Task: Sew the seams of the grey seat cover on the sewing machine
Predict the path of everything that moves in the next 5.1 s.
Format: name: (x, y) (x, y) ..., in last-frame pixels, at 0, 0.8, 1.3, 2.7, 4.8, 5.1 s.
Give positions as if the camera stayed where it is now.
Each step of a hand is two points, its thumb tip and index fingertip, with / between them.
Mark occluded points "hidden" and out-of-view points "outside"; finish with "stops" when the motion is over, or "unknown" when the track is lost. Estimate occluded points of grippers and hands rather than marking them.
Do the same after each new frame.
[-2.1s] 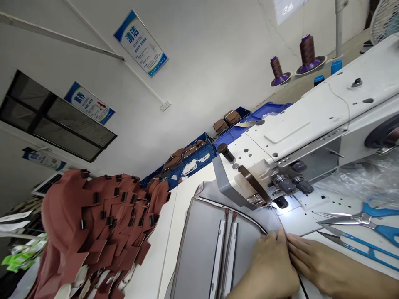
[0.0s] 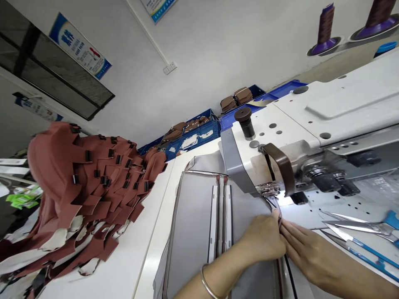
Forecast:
grey seat cover: (219, 237) (222, 236) (221, 225) (222, 216) (218, 196) (220, 198)
left hand: (280, 238)/(280, 215) (285, 257)/(276, 222) (282, 240)/(281, 212) (281, 231)/(285, 231) (266, 217)/(269, 207) (273, 223)/(274, 209)
right hand: (290, 250)/(276, 238) (296, 269)/(278, 254) (290, 251)/(270, 237) (305, 275)/(285, 261) unknown

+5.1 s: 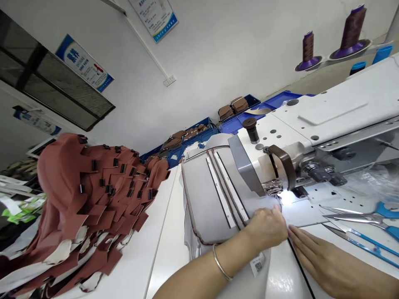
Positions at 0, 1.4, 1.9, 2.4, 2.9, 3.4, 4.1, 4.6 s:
grey seat cover: (228, 199) (222, 209) (217, 210) (216, 231) (219, 223) (222, 225) (222, 226) (223, 228)
left hand: (279, 220)/(279, 207) (247, 233)/(258, 215) (265, 258)/(272, 225) (293, 269)/(292, 236) (295, 244)/(284, 213) (297, 268)/(281, 225) (295, 239)/(290, 217) (299, 246)/(285, 225)
right hand: (314, 263)/(290, 246) (268, 293)/(275, 280) unknown

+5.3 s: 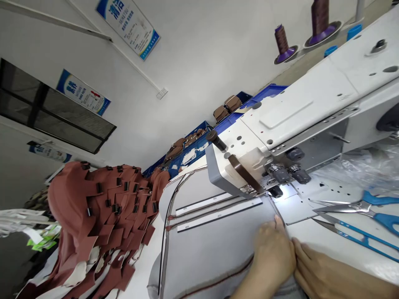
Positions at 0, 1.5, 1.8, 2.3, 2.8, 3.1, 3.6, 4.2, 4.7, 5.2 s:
grey seat cover: (217, 234) (214, 222) (214, 226) (209, 213) (209, 220) (210, 231) (210, 242) (210, 249) (216, 246) (216, 255)
left hand: (291, 241)/(277, 216) (268, 211)/(270, 209) (255, 215)/(254, 202) (259, 227)/(264, 215) (268, 223)/(270, 219) (276, 226)/(277, 225) (274, 212)/(277, 213) (277, 251)/(275, 215) (280, 230)/(275, 204) (281, 247)/(268, 215)
right hand: (305, 282)/(285, 261) (286, 245)/(276, 232) (296, 243)/(277, 231) (246, 247)/(243, 231) (309, 262)/(283, 244) (296, 257)/(281, 242) (290, 242)/(276, 231) (303, 260)/(287, 250) (292, 244)/(278, 235) (299, 246)/(282, 236)

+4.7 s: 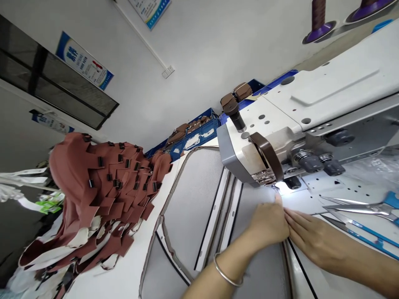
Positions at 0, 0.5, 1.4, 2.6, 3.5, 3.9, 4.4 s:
grey seat cover: (215, 228) (214, 237) (225, 234) (229, 239) (227, 217) (229, 225) (225, 220)
left hand: (284, 221)/(280, 196) (283, 237)/(271, 205) (293, 254)/(285, 211) (296, 252)/(295, 228) (295, 230)/(292, 211) (285, 247)/(281, 219) (288, 241)/(292, 225)
right hand: (295, 236)/(281, 226) (302, 239)/(285, 227) (302, 254)/(286, 242) (312, 272)/(294, 261) (296, 237)/(281, 230) (302, 252)/(284, 237) (298, 241)/(283, 232)

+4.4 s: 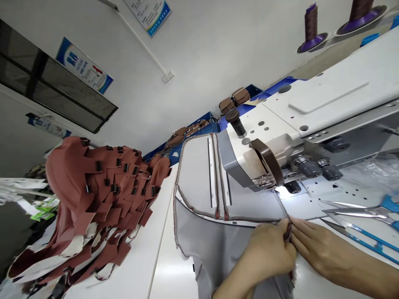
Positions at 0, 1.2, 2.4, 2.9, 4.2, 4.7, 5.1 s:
grey seat cover: (226, 226) (226, 202) (222, 201) (220, 195) (202, 207) (189, 220) (189, 220)
left hand: (290, 246)/(293, 230) (281, 227)/(285, 219) (279, 217)/(279, 209) (279, 214)/(278, 205) (272, 210)/(275, 200) unknown
right hand: (300, 246)/(284, 237) (298, 232)/(278, 222) (300, 223)/(278, 211) (302, 222)/(278, 208) (396, 143)/(393, 157) unknown

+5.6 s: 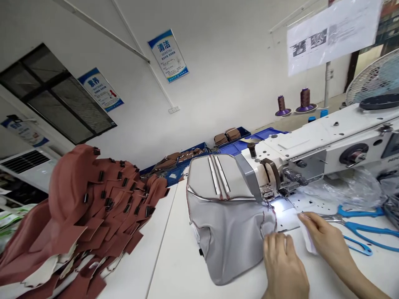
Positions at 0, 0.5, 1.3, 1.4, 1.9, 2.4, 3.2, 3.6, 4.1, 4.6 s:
grey seat cover: (228, 216) (226, 211) (227, 209) (226, 208) (225, 208) (226, 215) (225, 212) (228, 212) (227, 216) (227, 219)
small white label: (307, 233) (279, 214) (283, 218) (282, 218) (278, 219) (278, 216) (275, 216) (279, 221) hidden hidden
left hand: (294, 256)/(292, 240) (276, 234)/(273, 217) (271, 225)/(272, 217) (271, 225)/(271, 215) (271, 228)/(273, 229) (281, 239)/(279, 234) (279, 237)/(278, 236) (277, 238)/(276, 229) (289, 243)/(285, 238) (293, 247)/(289, 243)
right hand: (300, 215)/(299, 219) (279, 206)/(281, 209) (281, 214)/(279, 218) (280, 215)/(277, 219) (276, 210)/(275, 213) (277, 212)/(278, 217) (281, 219)/(271, 213) (277, 213)/(276, 214) (279, 219)/(280, 225) (278, 218)/(280, 223)

